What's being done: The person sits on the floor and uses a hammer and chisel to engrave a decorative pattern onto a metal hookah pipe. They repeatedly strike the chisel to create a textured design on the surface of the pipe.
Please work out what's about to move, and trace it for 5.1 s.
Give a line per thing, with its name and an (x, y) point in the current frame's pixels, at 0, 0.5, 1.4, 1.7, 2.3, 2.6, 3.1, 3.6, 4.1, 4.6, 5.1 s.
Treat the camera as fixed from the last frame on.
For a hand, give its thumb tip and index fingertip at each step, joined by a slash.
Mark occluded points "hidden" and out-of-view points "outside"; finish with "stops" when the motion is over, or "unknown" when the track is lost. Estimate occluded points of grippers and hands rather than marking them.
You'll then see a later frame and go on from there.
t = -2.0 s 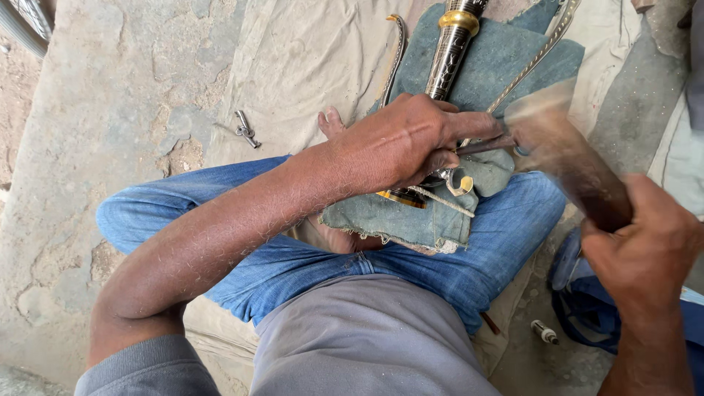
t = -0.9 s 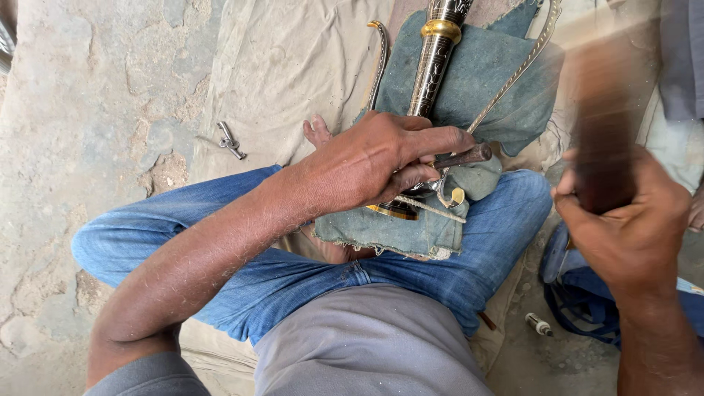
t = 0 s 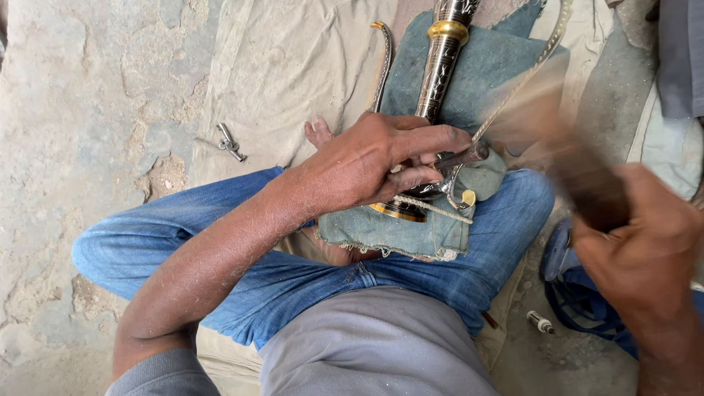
wooden mallet stick: (577, 171) (617, 151) (602, 178) (681, 190) (647, 235) (629, 207) (633, 233) (486, 259) (446, 265) stops
dark metal chisel: (455, 161) (456, 158) (444, 160) (443, 157) (470, 163) (477, 165) (471, 164) (465, 99) (294, 163) (376, 204) (445, 75)
engraved black and gold hookah vessel: (431, 97) (431, 97) (431, 97) (431, 97) (431, 97) (431, 97) (431, 97) (431, 97) (345, 108) (474, 165) (498, 124)
left hand: (442, 180)/(467, 138) (442, 182)/(470, 137) (435, 178)/(461, 137) (432, 180)/(455, 136) (456, 182)/(477, 145) (459, 180)/(492, 150) (451, 182)/(475, 151) (457, 124)/(465, 92) (328, 133)/(319, 106) (424, 130)/(450, 126) (489, 64)/(498, 43)
right hand: (569, 196)/(585, 173) (594, 205)/(609, 181) (616, 208)/(631, 195) (631, 203)/(650, 198) (583, 216)/(622, 210) (564, 220)/(586, 217) (584, 223)/(595, 213) (472, 270)/(493, 238) (469, 249)/(476, 234) (505, 204)/(527, 174) (459, 203)/(456, 182)

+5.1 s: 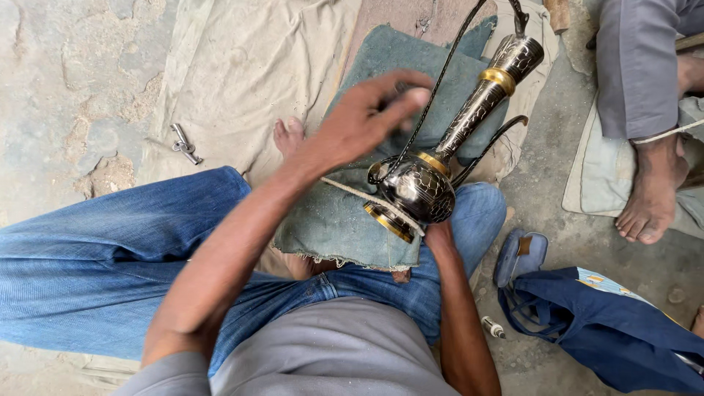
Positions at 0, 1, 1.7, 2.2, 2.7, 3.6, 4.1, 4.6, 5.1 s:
wooden mallet stick: (400, 275) (614, 232) (559, 233) (628, 295) (689, 349) (654, 315) (558, 273) outside (664, 340)
dark metal chisel: (398, 90) (461, 179) (447, 189) (453, 214) (450, 189) (451, 207) (446, 202) (449, 204) (459, 162)
left hand: (437, 83)/(448, 63) (441, 200)/(474, 166) (436, 209)/(467, 177) (429, 219)/(464, 203) (436, 205)/(466, 185) (431, 211)/(467, 194) (429, 211)/(462, 191) (431, 209)/(461, 191) (446, 187)/(473, 147)
right hand: (419, 212)/(416, 191) (528, 274)/(566, 251) (579, 279)/(598, 256) (586, 321)/(602, 292) (590, 308)/(628, 314) (571, 324)/(601, 303) (596, 335)/(619, 321) (609, 322)/(631, 325) (639, 290)/(674, 272)

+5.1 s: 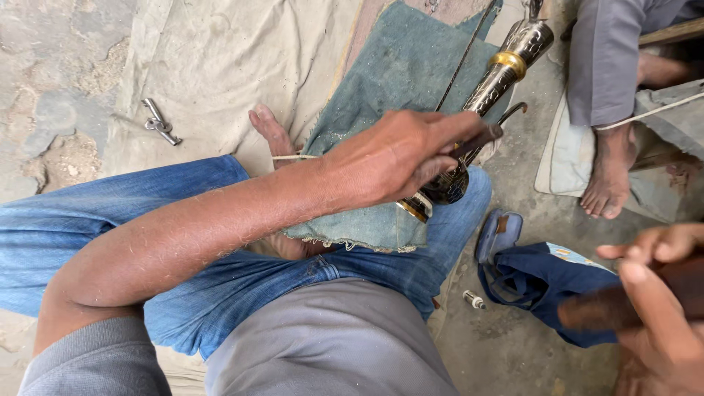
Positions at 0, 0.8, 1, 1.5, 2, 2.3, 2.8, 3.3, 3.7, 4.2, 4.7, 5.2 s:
wooden mallet stick: (644, 299) (643, 149) (623, 152) (576, 158) (503, 202) (599, 244) (593, 201) (592, 238) (507, 230) (599, 252) (554, 172) (546, 191)
dark metal chisel: (471, 145) (437, 138) (440, 140) (442, 156) (471, 165) (481, 177) (467, 170) (463, 193) (455, 197) (470, 172) (451, 165) (452, 170)
left hand: (457, 169)/(486, 131) (434, 167)/(439, 122) (433, 166)/(443, 120) (432, 175)/(447, 139) (463, 186)/(485, 153) (454, 180)/(490, 161) (455, 191)/(480, 158) (443, 200)/(473, 182) (435, 191)/(480, 184) (455, 187)/(480, 155) (440, 186)/(462, 147) (440, 187)/(461, 153)
right hand: (613, 259)/(642, 243) (597, 173)/(602, 153) (597, 186)/(605, 169) (592, 209)/(602, 199) (513, 240)/(527, 219) (534, 234)/(565, 230) (534, 228)/(562, 211) (543, 241)/(560, 235) (519, 247)/(536, 239) (543, 238)/(574, 233) (568, 212)/(587, 183) (560, 243)/(573, 224)

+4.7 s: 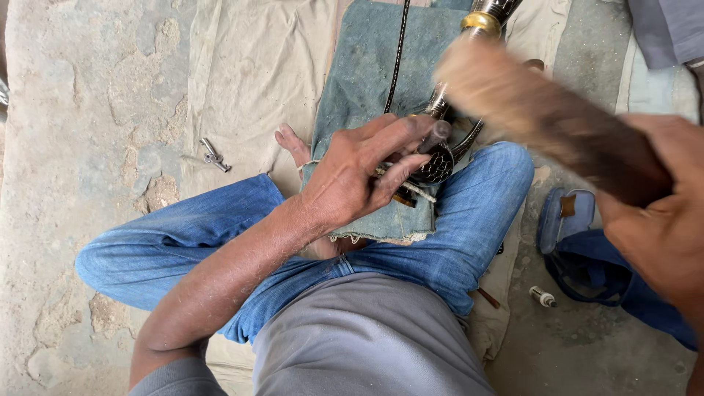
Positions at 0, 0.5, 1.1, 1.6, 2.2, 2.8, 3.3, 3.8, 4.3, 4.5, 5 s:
wooden mallet stick: (563, 126) (588, 154) (586, 186) (558, 198) (531, 214) (561, 228) (601, 256) (575, 226) (674, 210) (615, 124) (701, 154)
dark metal chisel: (429, 142) (431, 147) (436, 164) (449, 142) (447, 161) (449, 172) (450, 163) (425, 133) (451, 136) (439, 136) (434, 122)
left hand: (424, 165)/(435, 121) (424, 167)/(435, 127) (420, 174)/(443, 148) (436, 163)/(456, 128) (437, 172)/(468, 149) (425, 173)/(459, 156) (422, 170)/(455, 149) (420, 155)/(441, 122) (442, 158)/(460, 121) (430, 156)/(446, 120) (424, 153)/(440, 108)
right hand: (591, 171)/(606, 132) (619, 213)/(632, 187) (596, 223)/(625, 198) (514, 236)/(536, 220) (523, 254)/(558, 231) (532, 254)/(566, 240) (529, 238)/(557, 228) (499, 240)/(527, 240) (607, 210)/(629, 192) (633, 190)/(653, 163) (633, 192)/(651, 170)

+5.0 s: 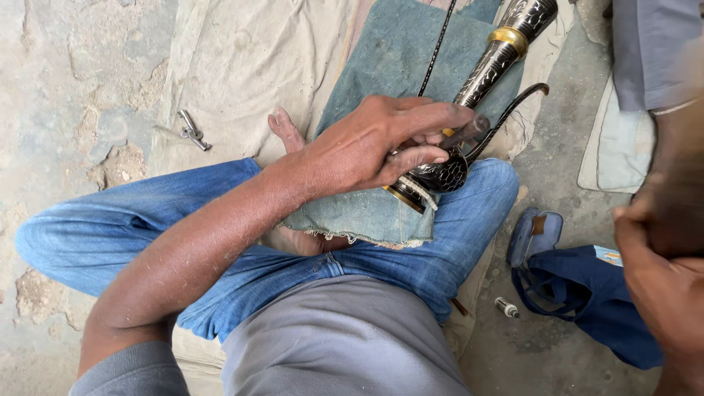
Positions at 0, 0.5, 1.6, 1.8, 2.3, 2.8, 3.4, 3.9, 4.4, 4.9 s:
wooden mallet stick: (676, 198) (554, 223) (569, 215) (613, 269) (630, 210) (607, 170) (607, 156) (632, 133) (573, 125) (635, 112)
dark metal chisel: (461, 135) (470, 188) (459, 175) (443, 188) (476, 136) (484, 146) (486, 139) (481, 135) (482, 131) (484, 129)
left hand: (447, 164)/(468, 122) (443, 172)/(480, 166) (424, 176)/(469, 160) (394, 174)/(454, 170) (453, 159)/(484, 118) (453, 159)/(498, 129) (451, 157)/(502, 125) (441, 157)/(493, 118) (440, 153)/(498, 113) (456, 156)/(503, 110)
right hand: (614, 224)/(633, 206) (568, 235)/(585, 228) (581, 232)/(603, 220) (580, 235)/(594, 217) (551, 233)/(574, 225) (591, 219)/(614, 189) (576, 216)/(585, 204) (577, 197)/(590, 171) (570, 184)/(585, 155) (573, 180)/(588, 148)

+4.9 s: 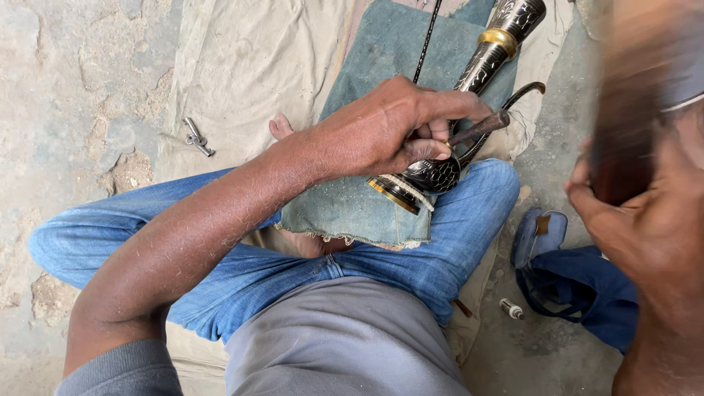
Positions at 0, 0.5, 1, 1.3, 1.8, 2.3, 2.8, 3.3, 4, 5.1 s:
wooden mallet stick: (629, 110) (641, 119) (686, 167) (607, 132) (666, 147) (605, 133) (688, 153) (671, 117) (620, 130) hidden
dark metal chisel: (476, 130) (481, 126) (484, 124) (484, 130) (480, 127) (472, 124) (472, 121) (467, 120) (462, 118) (420, 108)
left hand: (450, 157)/(494, 111) (449, 154)/(491, 105) (453, 156)/(497, 100) (452, 157)/(500, 102) (451, 155)/(493, 102) (448, 155)/(489, 96) (444, 155)/(480, 101) (442, 152)/(476, 99) (435, 152)/(465, 102) (418, 133)/(446, 70)
right hand: (569, 180)/(583, 147) (595, 185)/(625, 155) (608, 196)/(637, 178) (603, 187)/(633, 156) (602, 174)/(628, 151) (611, 177)/(634, 168) (625, 173)/(641, 162) (614, 163)/(615, 152) (634, 174)/(640, 173) (477, 172)/(480, 169)

